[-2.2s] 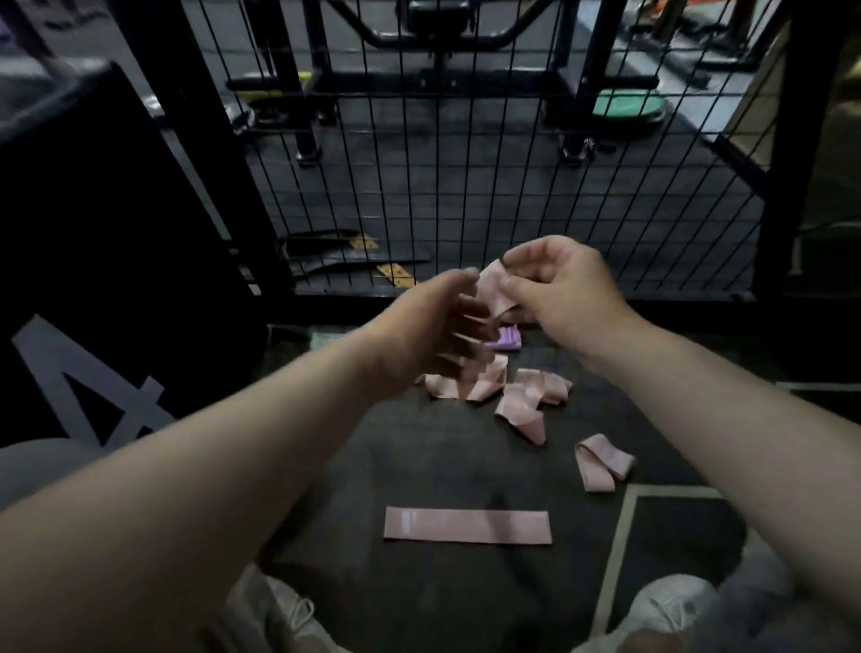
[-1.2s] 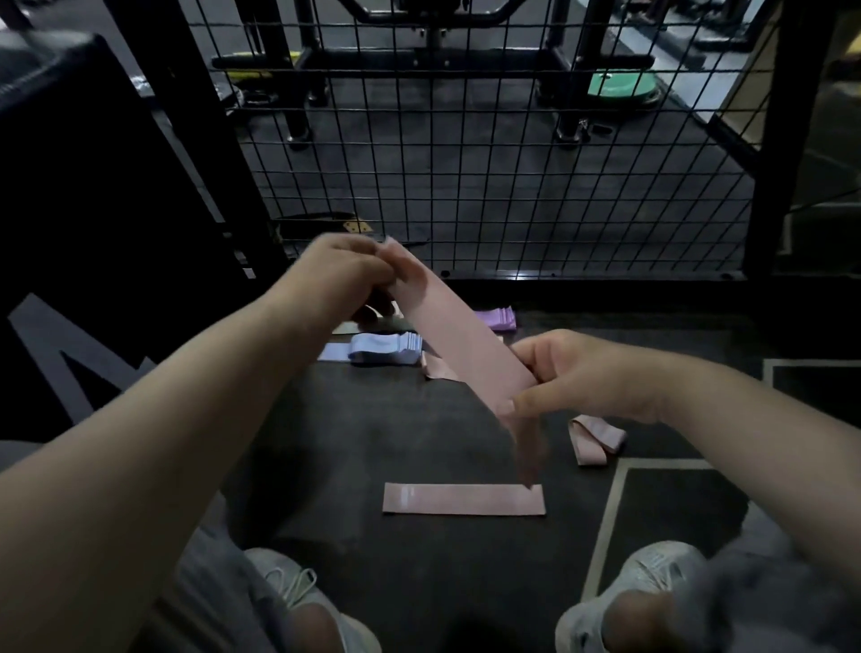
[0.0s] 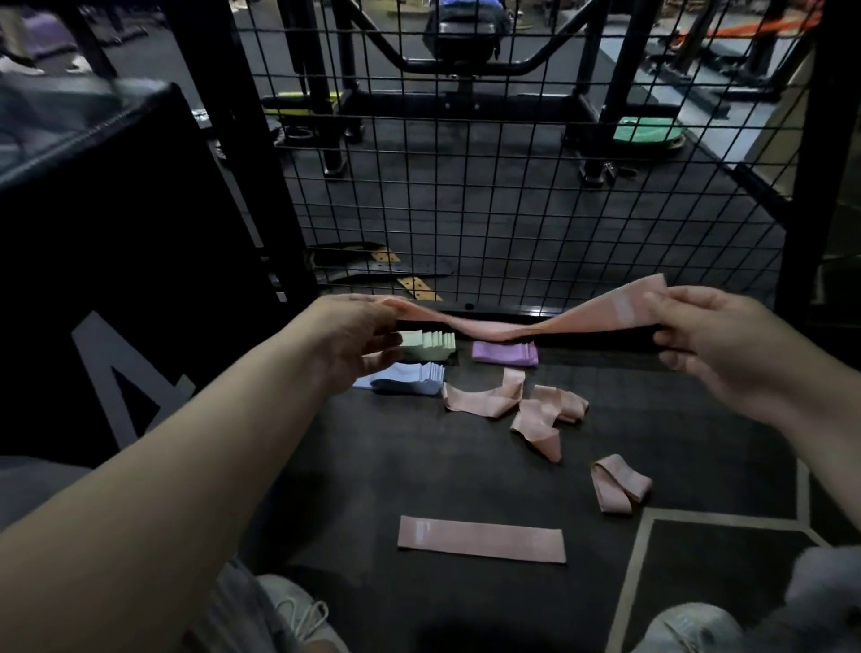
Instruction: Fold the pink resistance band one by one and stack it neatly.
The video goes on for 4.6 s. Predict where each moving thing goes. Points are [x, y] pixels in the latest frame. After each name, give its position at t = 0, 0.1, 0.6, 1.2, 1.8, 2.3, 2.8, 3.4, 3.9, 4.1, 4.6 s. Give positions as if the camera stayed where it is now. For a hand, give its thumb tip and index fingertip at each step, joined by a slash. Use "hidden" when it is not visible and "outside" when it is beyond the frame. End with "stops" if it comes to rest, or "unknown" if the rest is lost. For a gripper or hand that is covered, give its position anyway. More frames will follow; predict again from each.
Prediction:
pink resistance band: [518, 329] [527, 307] [511, 353] [504, 469] [496, 395] [481, 410] [474, 513] [481, 539] stops
left hand: [395, 320]/[408, 311] [395, 314]/[397, 310] [404, 344]/[409, 337] [527, 406]/[524, 386] [434, 285]/[437, 292] [383, 345]/[384, 351] [391, 502]/[397, 500] [402, 537]/[402, 535] [423, 538]/[425, 510] [424, 533]/[431, 515] [452, 495]/[442, 473]
right hand: [644, 296]/[638, 303] [650, 293]/[649, 299] [621, 299]/[613, 303] [519, 407]/[546, 367] [535, 477]/[522, 451] [577, 446]/[573, 442] [550, 513]/[550, 503] [559, 537]/[561, 533] [534, 567]/[526, 517] [538, 551]/[526, 520] [491, 465]/[490, 442]

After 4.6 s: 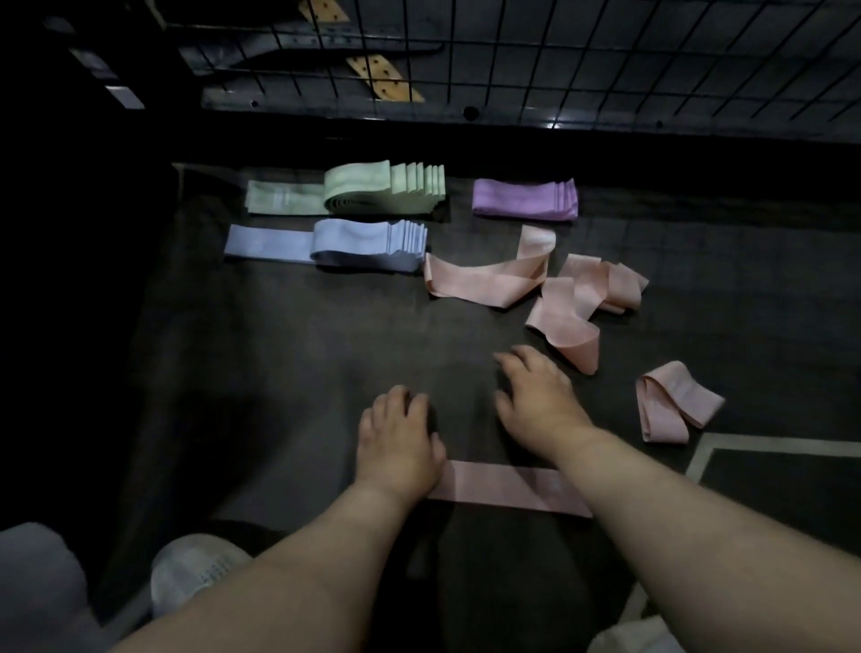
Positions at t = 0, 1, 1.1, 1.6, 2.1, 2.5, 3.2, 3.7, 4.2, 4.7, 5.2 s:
pink resistance band: [494, 283] [519, 255] [501, 288] hidden hidden hidden [496, 433] [477, 496] [477, 487] [472, 484] [483, 485]
left hand: [437, 433]/[424, 396] [510, 279]/[497, 192] [528, 235]/[546, 170] unknown
right hand: [496, 390]/[496, 351] [517, 238]/[544, 207] [543, 228]/[554, 163] unknown

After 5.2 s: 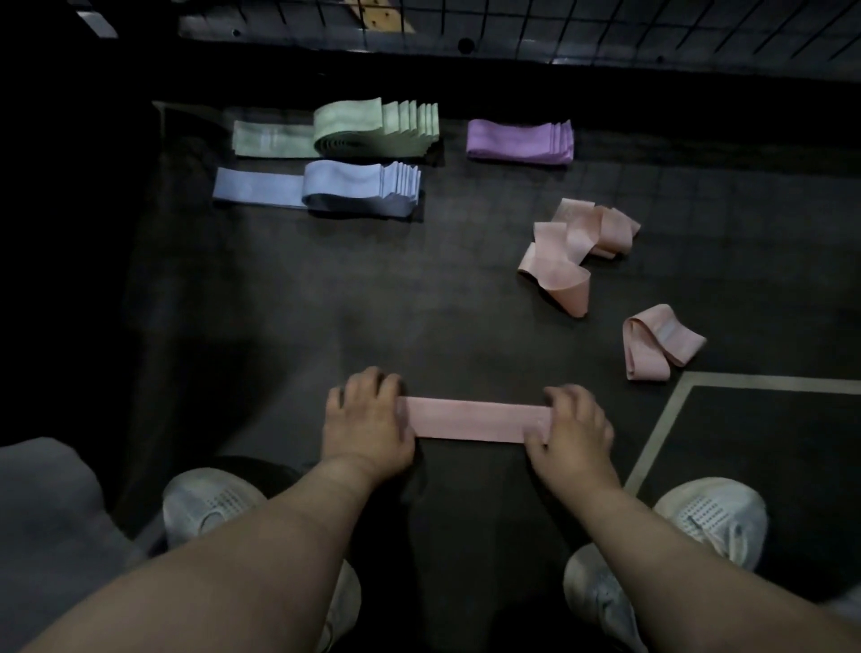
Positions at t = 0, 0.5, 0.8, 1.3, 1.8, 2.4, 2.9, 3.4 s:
pink resistance band: [556, 269] [556, 269] [556, 269] [576, 222] hidden hidden [757, 297] outside
left hand: [406, 422]/[396, 382] [371, 390]/[351, 384] [403, 354]/[382, 336] [498, 242]/[504, 246] unknown
right hand: [531, 424]/[549, 385] [557, 376]/[578, 349] [554, 318]/[552, 265] [623, 165]/[617, 173] unknown

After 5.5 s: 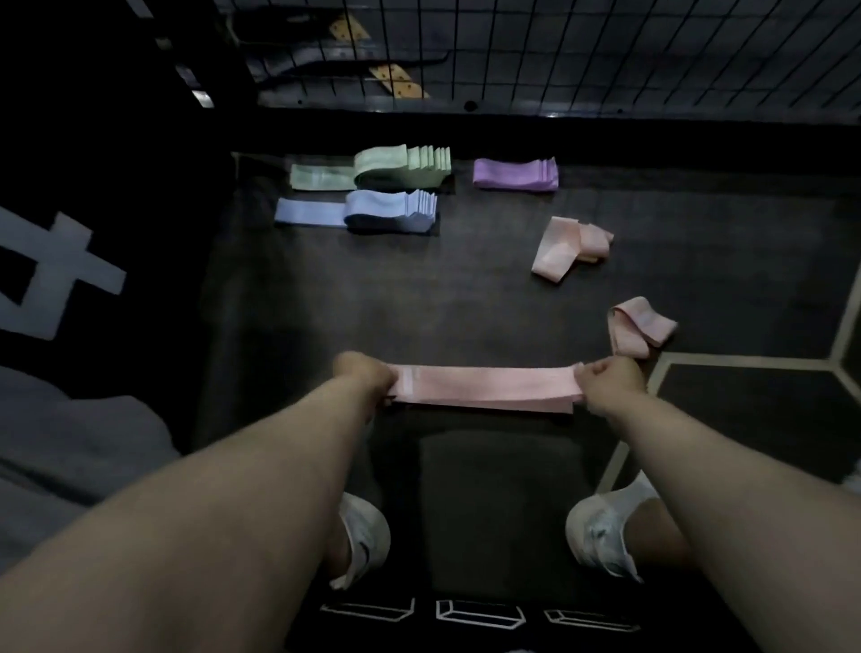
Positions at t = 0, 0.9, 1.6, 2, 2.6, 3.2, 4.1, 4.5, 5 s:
pink resistance band: [568, 245] [568, 245] [568, 245] [568, 245] [563, 233] outside outside [658, 74] [511, 197]
left hand: [390, 375]/[387, 375] [398, 374]/[392, 373] [420, 383]/[425, 363] [430, 393]/[427, 357] [479, 296]/[469, 277] [672, 3]/outside [417, 94]/[455, 83] [541, 98]/outside outside
right hand: [579, 368]/[577, 379] [570, 385]/[576, 388] [550, 410]/[536, 371] [536, 400]/[534, 360] [564, 229]/[573, 218] outside outside outside outside

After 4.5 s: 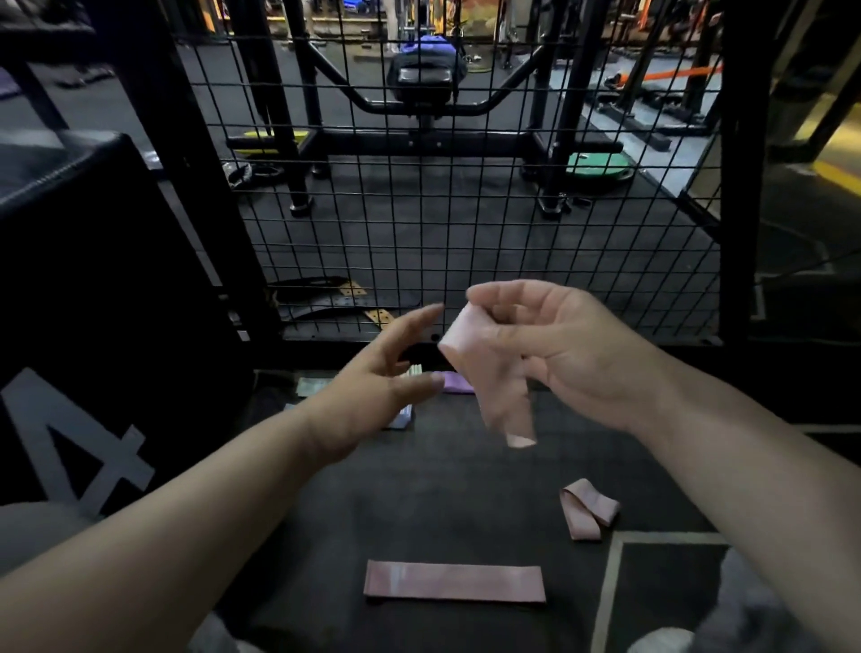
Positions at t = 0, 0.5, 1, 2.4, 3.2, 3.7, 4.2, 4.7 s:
pink resistance band: [491, 370] [434, 421] [504, 362] [467, 402] [444, 379] [472, 404] [506, 319] [504, 351]
left hand: [441, 382]/[448, 318] [437, 354]/[441, 359] [446, 394]/[453, 396] [455, 365]/[464, 369] [429, 389]/[407, 382] [444, 365]/[451, 371] [449, 426]/[458, 429] [452, 373]/[454, 377]
right hand: [485, 335]/[472, 302] [460, 335]/[450, 347] [555, 238]/[534, 264] [463, 319]/[447, 341] [471, 329]/[459, 326] [475, 349]/[470, 340] [568, 221]/[562, 229] [553, 276]/[548, 286]

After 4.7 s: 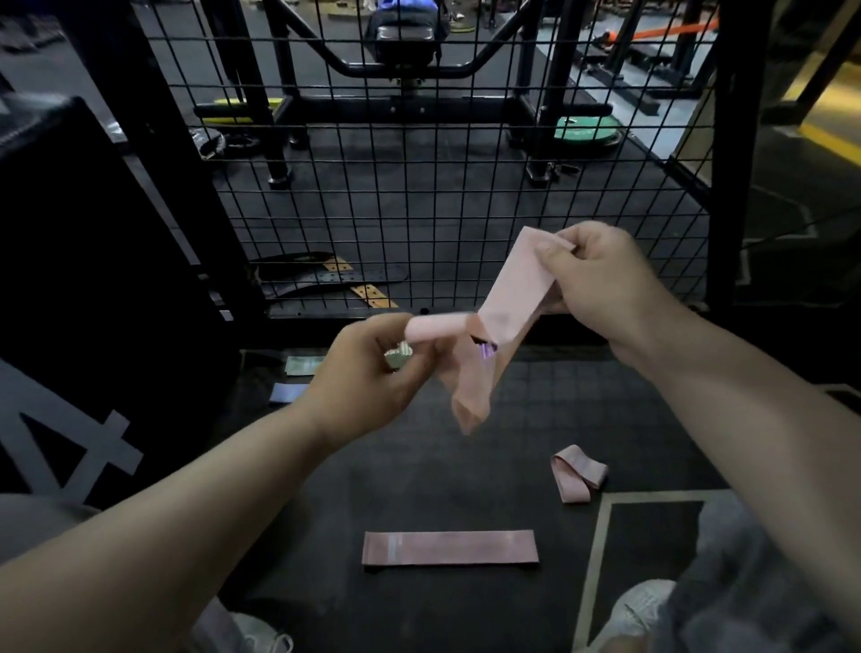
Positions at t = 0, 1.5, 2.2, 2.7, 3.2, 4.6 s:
pink resistance band: [495, 320] [439, 370] [442, 347] [425, 361] [454, 359] [480, 323]
left hand: [442, 343]/[444, 348] [422, 329]/[426, 318] [419, 318]/[426, 311] [414, 312]/[423, 316] [434, 330]/[432, 301] [390, 382]/[379, 390]
right hand: [544, 241]/[539, 251] [450, 335]/[440, 322] [433, 345]/[454, 253] [439, 338]/[442, 294] [439, 303]/[439, 307] [583, 246]/[580, 257]

